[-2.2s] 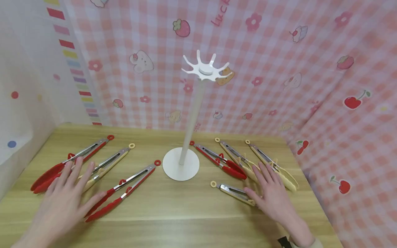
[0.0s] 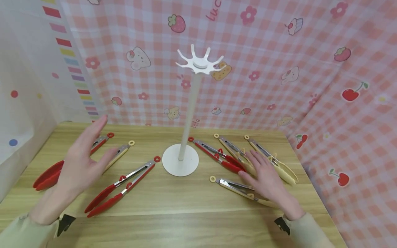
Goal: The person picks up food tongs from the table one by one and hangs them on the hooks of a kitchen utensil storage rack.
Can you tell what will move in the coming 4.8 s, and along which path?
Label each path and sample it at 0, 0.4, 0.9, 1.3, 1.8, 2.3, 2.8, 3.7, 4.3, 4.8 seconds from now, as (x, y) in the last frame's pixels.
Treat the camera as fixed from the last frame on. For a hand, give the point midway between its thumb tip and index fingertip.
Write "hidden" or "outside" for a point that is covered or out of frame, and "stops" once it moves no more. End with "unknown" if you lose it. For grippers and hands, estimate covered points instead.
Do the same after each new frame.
left hand: (116, 133) (125, 123) (133, 111) (141, 105) (149, 99) (153, 93) (156, 89) (165, 78) (168, 63) (177, 63)
right hand: (240, 160) (243, 157) (244, 161) (245, 166) (244, 170) (243, 176) (241, 182) (237, 186) stops

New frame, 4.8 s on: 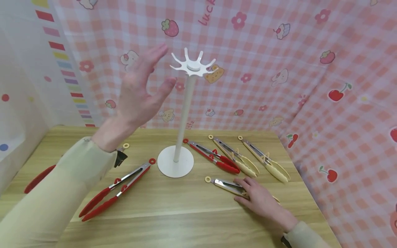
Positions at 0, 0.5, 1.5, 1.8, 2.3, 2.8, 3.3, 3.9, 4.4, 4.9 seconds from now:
yellow silicone-tipped steel tongs: (241, 190) (241, 191) (240, 190) (240, 190) (239, 189) (238, 181) (236, 169) (238, 159) (239, 149) (239, 136)
left hand: (171, 65) (180, 64) (188, 75) stops
right hand: (231, 186) (232, 185) (232, 185) (232, 185) (232, 184) (232, 177) (233, 165) (232, 155) (233, 145) (233, 136)

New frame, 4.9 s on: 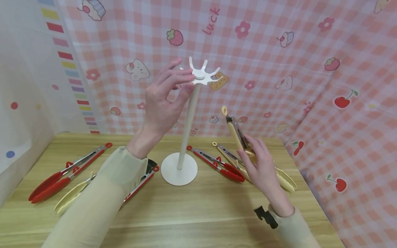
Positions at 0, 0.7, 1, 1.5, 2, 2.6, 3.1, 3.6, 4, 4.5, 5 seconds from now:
yellow silicone-tipped steel tongs: (244, 143) (243, 132) (243, 130) (243, 126) (241, 123) (238, 122) (236, 123) (232, 125) (226, 126) (219, 127) (214, 126)
right hand: (237, 142) (237, 131) (237, 128) (236, 125) (234, 121) (231, 120) (229, 121) (225, 123) (220, 126) (213, 127) (209, 126)

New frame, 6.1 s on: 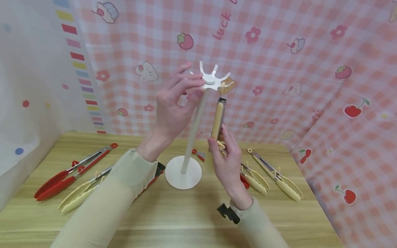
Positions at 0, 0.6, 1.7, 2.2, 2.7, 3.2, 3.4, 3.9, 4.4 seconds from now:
left hand: (204, 88) (203, 89) (203, 88) (204, 89) (203, 89) (204, 88) (203, 89) (200, 81) (204, 81)
right hand: (211, 129) (211, 128) (210, 129) (209, 128) (207, 127) (209, 127) (213, 128) (223, 132) (235, 137)

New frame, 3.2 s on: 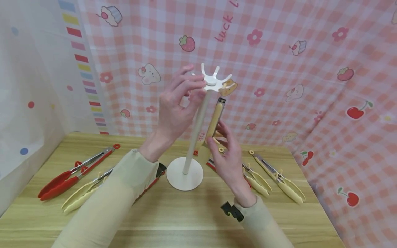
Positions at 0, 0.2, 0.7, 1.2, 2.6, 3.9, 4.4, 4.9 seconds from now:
left hand: (206, 89) (205, 91) (201, 83) (206, 82) (206, 88) (210, 89) stops
right hand: (211, 129) (214, 129) (224, 134) (237, 138) (251, 150) (263, 157) (266, 162) (269, 168)

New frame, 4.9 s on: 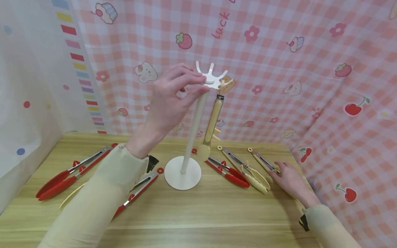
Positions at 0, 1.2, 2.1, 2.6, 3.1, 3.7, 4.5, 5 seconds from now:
yellow silicone-tipped steel tongs: (275, 173) (277, 174) (277, 174) (278, 174) (274, 166) (267, 158) (263, 152) (262, 151)
left hand: (207, 87) (218, 87) (209, 85) (209, 86) (213, 90) stops
right hand: (267, 165) (273, 176) (273, 177) (273, 173) (269, 165) (263, 160) (257, 158) (254, 155)

